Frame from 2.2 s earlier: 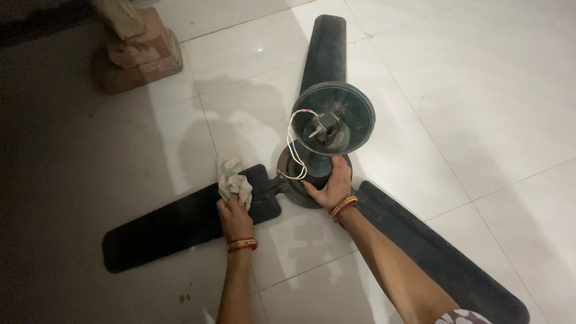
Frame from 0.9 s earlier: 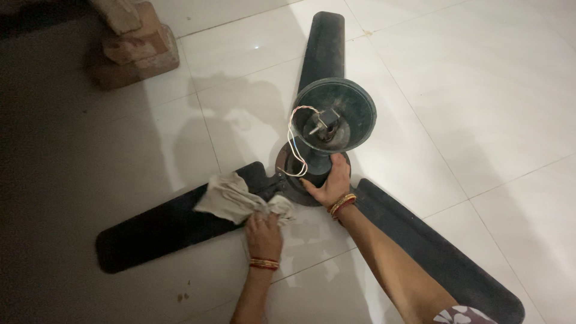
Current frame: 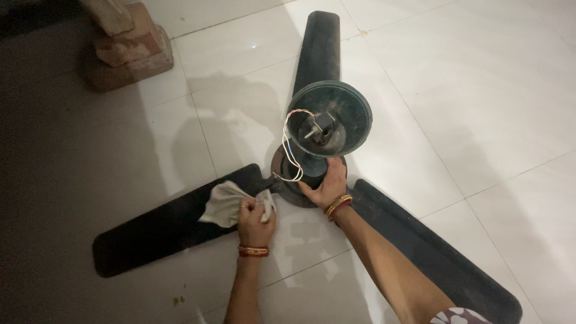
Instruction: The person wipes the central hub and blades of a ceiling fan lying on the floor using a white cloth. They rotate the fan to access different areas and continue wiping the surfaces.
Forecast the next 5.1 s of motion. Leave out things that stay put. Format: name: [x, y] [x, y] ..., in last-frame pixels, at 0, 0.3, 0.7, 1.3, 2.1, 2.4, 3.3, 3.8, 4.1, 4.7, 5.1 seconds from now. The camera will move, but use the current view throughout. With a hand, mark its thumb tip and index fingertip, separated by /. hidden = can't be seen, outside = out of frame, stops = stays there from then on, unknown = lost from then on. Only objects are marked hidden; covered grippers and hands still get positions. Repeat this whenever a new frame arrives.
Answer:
white cloth: [231, 204] [245, 204] [255, 211] [265, 227] [300, 229] [305, 191] [314, 214] [309, 216] [305, 215] [304, 217] [313, 219]
left hand: [272, 209]/[263, 206] [283, 207]/[280, 199] [300, 224]/[293, 209] [298, 249]/[304, 229] [276, 215]/[280, 211] [280, 205]/[267, 186] [304, 229]/[304, 207] [311, 232]/[307, 211] [306, 233]/[304, 213] [308, 231]/[305, 214] [303, 219]/[306, 209]
right hand: [301, 182]/[324, 151] [300, 183]/[324, 152] [300, 184]/[324, 151] [299, 183]/[326, 151] [336, 239]/[329, 221] [344, 196]/[343, 179] [321, 239]/[317, 225] [324, 236]/[315, 224] [318, 236]/[310, 224] [323, 237]/[311, 225] [350, 227]/[344, 219]

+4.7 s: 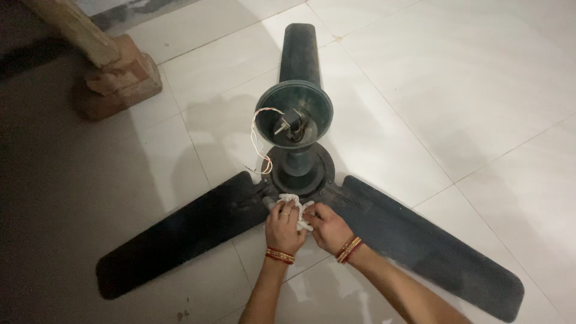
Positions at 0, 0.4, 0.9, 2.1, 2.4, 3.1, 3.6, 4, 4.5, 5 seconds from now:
white cloth: [296, 211] [305, 212] [322, 194] [352, 207] [365, 220] [365, 188] [338, 220] [340, 238] [385, 168] [343, 254]
left hand: [302, 225]/[297, 208] [296, 213]/[297, 203] [321, 219]/[321, 204] [361, 236]/[359, 223] [373, 251]/[371, 241] [352, 275]/[331, 247] [343, 281]/[319, 252] [334, 280]/[310, 251] [340, 274]/[315, 246] [338, 271]/[319, 243]
right hand: [316, 228]/[303, 217] [340, 216]/[335, 210] [340, 172]/[336, 169] [378, 210]/[360, 199] [392, 232]/[373, 216] [380, 187]/[370, 179] [359, 234]/[341, 228] [358, 240]/[342, 243] [394, 183]/[392, 170] [362, 243]/[340, 242]

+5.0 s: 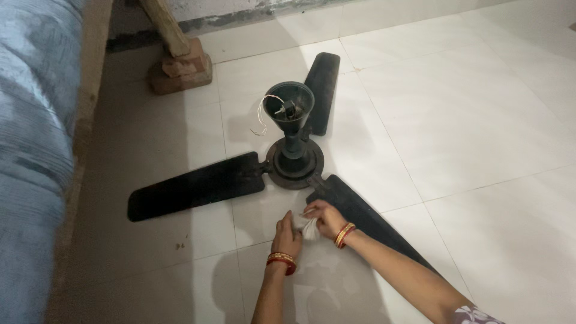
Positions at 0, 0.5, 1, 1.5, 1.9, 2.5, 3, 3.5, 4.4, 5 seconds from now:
white cloth: [307, 226] [291, 201] [301, 208] [312, 201] [321, 197] [322, 194] [286, 178] [301, 188] [300, 194] [308, 181]
left hand: [298, 232]/[289, 208] [294, 239]/[282, 217] [295, 237]/[283, 215] [290, 237]/[277, 216] [287, 239]/[274, 217] [272, 251]/[258, 230] [260, 258]/[259, 231] [267, 271]/[260, 242] [256, 260]/[250, 236] [284, 240]/[281, 213]
right hand: [324, 220]/[307, 216] [303, 210]/[295, 195] [317, 219]/[311, 213] [328, 207]/[325, 207] [338, 199]/[331, 200] [331, 192]/[326, 185] [297, 187]/[283, 178] [314, 194]/[301, 181] [313, 198]/[302, 188] [324, 168]/[321, 165]

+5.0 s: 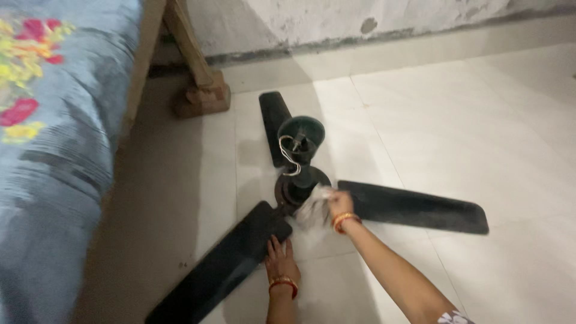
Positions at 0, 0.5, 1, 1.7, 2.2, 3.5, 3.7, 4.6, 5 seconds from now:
white cloth: [314, 207] [312, 204] [287, 211] [322, 209] [302, 234] [316, 235] [320, 228] [316, 200] [316, 202]
left hand: [288, 265]/[287, 237] [266, 268]/[259, 246] [271, 271]/[261, 249] [292, 240]/[274, 227] [289, 224]/[293, 221] [320, 225]/[314, 221] [312, 227]/[305, 220] [313, 243]/[306, 208] [315, 243]/[306, 208]
right hand: [330, 195]/[328, 192] [313, 227]/[300, 220] [306, 226]/[294, 212] [333, 216]/[332, 198] [308, 231]/[298, 223] [327, 229]/[318, 218] [336, 215]/[325, 202] [332, 224]/[320, 198] [333, 224]/[320, 200]

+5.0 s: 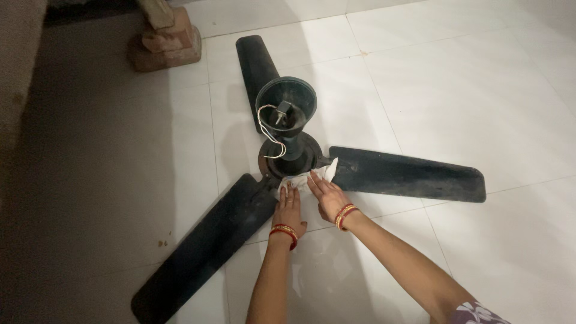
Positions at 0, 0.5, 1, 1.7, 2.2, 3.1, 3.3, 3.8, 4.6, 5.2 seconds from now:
white cloth: [306, 180] [306, 180] [305, 181] [305, 182] [304, 191] [307, 171] [307, 167] [308, 171] [307, 173] [306, 179]
left hand: [305, 224]/[294, 187] [304, 223]/[295, 188] [303, 224]/[295, 188] [301, 225]/[294, 192] [296, 210]/[293, 192] [291, 192]/[294, 185] [291, 191]/[295, 183] [292, 190]/[295, 183] [291, 191]/[293, 188] [274, 194]/[273, 191]
right hand: [324, 205]/[310, 178] [324, 206]/[310, 181] [324, 205]/[310, 180] [326, 207]/[310, 182] [321, 201]/[310, 185] [311, 183]/[310, 166] [314, 181]/[311, 165] [315, 187]/[311, 168] [313, 183]/[311, 167] [317, 181]/[315, 168]

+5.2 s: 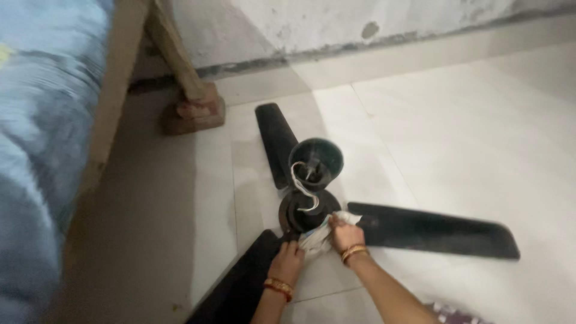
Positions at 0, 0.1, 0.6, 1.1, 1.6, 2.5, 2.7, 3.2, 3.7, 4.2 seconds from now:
white cloth: [322, 235] [314, 242] [319, 248] [325, 256] [310, 246] [320, 246] [317, 275] [320, 252] [311, 236] [307, 245]
left hand: [295, 257]/[293, 253] [293, 261]/[293, 257] [302, 276]/[301, 272] [305, 289]/[310, 284] [290, 261]/[293, 246] [307, 259]/[308, 256] [316, 289]/[320, 287] [308, 267]/[310, 254] [296, 247]/[293, 229] [316, 260]/[308, 242]
right hand: [333, 234]/[328, 222] [330, 233]/[326, 225] [333, 235]/[327, 224] [342, 247]/[329, 232] [330, 236]/[323, 222] [328, 257]/[318, 240] [334, 281]/[323, 277] [329, 266]/[315, 250] [327, 237]/[316, 218] [323, 262]/[316, 244]

